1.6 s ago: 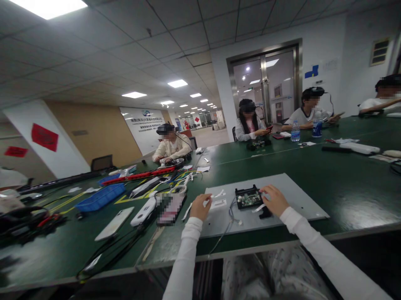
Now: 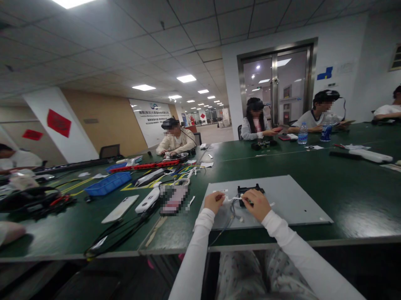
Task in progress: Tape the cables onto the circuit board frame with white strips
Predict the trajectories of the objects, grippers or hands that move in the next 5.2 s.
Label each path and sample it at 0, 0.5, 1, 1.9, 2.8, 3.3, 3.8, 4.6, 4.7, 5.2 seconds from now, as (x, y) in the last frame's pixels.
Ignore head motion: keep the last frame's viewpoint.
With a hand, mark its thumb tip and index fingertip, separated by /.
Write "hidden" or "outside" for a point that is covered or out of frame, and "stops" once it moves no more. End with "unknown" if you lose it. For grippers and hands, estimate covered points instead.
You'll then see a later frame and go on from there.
white tape strip: (232, 199) (233, 202) (236, 202) (236, 202) (234, 201) (235, 203) (231, 205) (228, 210) stops
right hand: (245, 199)/(243, 200) (242, 207)/(242, 209) (243, 210)/(242, 211) (243, 211)/(242, 211) (245, 213)/(240, 211) (243, 215)/(236, 208) (243, 213)/(240, 214) (244, 214)/(241, 216) (244, 214)/(242, 216) (254, 201)/(247, 196)

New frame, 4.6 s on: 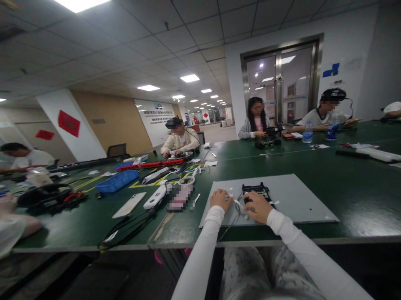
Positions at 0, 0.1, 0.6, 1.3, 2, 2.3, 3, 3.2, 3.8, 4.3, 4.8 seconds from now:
white tape strip: (237, 203) (237, 202) (238, 204) (236, 217) stops
gray panel with circuit board frame: (260, 198) (260, 198) (260, 198) (259, 198) (258, 200) (255, 204) (257, 209) stops
left hand: (232, 198)/(227, 194) (232, 197)/(227, 194) (225, 194)/(226, 193) (224, 185)/(222, 182) (222, 182)/(219, 182) unknown
right hand: (248, 211)/(245, 212) (249, 210)/(247, 212) (258, 198)/(251, 193) (297, 183)/(300, 180) (295, 184)/(297, 181) (298, 187)/(298, 185) (284, 184)/(283, 179) (268, 181)/(267, 176) (270, 184)/(268, 184) stops

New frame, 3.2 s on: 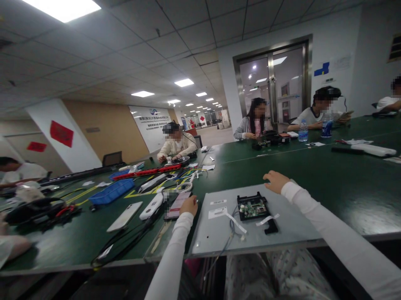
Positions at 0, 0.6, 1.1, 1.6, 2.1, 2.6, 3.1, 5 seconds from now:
left hand: (195, 202)/(197, 197) (196, 206)/(197, 203) (196, 201)/(192, 199) (198, 200)/(193, 196) (196, 204)/(192, 197) (188, 201)/(177, 200) (189, 200)/(177, 199) (172, 201)/(169, 205)
right hand: (266, 184)/(265, 179) (269, 186)/(267, 186) stops

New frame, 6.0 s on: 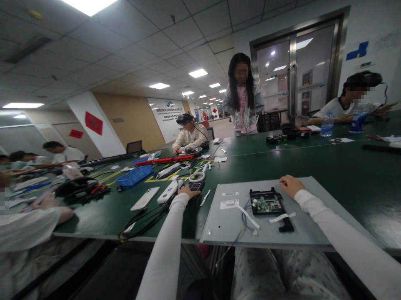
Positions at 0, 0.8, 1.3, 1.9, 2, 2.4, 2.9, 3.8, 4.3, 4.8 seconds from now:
left hand: (199, 191)/(189, 185) (203, 187)/(191, 185) (179, 189)/(181, 191) (186, 200)/(190, 197) (191, 194)/(194, 191) (220, 191)/(221, 183) (219, 199)/(221, 190) (214, 200)/(216, 191) (228, 205)/(234, 196) (206, 195)/(207, 193)

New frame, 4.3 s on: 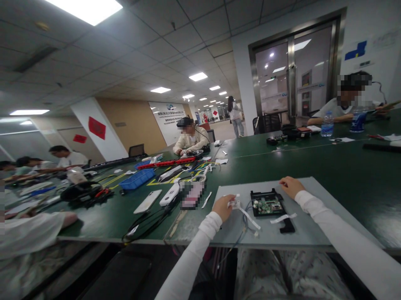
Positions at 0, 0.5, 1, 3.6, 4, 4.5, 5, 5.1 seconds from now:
white tape strip: (207, 199) (209, 195) (210, 194) (207, 194) (206, 195) (204, 200) (209, 192) (220, 183)
left hand: (229, 207)/(235, 197) (208, 197)/(209, 195) (207, 198)/(209, 193) (208, 195)/(207, 191) (205, 197)/(205, 193) (203, 198)/(202, 195) (210, 191)/(209, 187) (221, 187)/(222, 183)
right hand: (283, 185)/(280, 184) (283, 186)/(280, 185) (283, 186)/(280, 185) (310, 277)/(299, 272) (299, 215)/(284, 209) (286, 197)/(277, 195) (272, 193)/(265, 190) (262, 189)/(256, 182)

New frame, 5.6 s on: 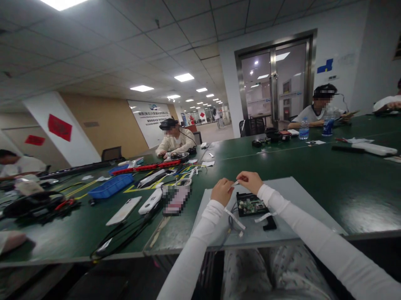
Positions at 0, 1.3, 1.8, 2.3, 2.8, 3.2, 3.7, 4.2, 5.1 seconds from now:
white tape strip: (236, 182) (242, 191) (241, 193) (241, 194) (241, 194) stops
left hand: (233, 188)/(235, 185) (233, 199)/(235, 196) (232, 201)/(236, 200) (231, 201)/(236, 200) (232, 202)/(237, 201) (232, 202)/(237, 201) (231, 201)/(237, 202) (230, 201)/(235, 204) (229, 202)/(234, 205)
right hand: (239, 181)/(237, 181) (251, 187)/(250, 186) (250, 189)/(247, 190) (250, 192)/(246, 191) stops

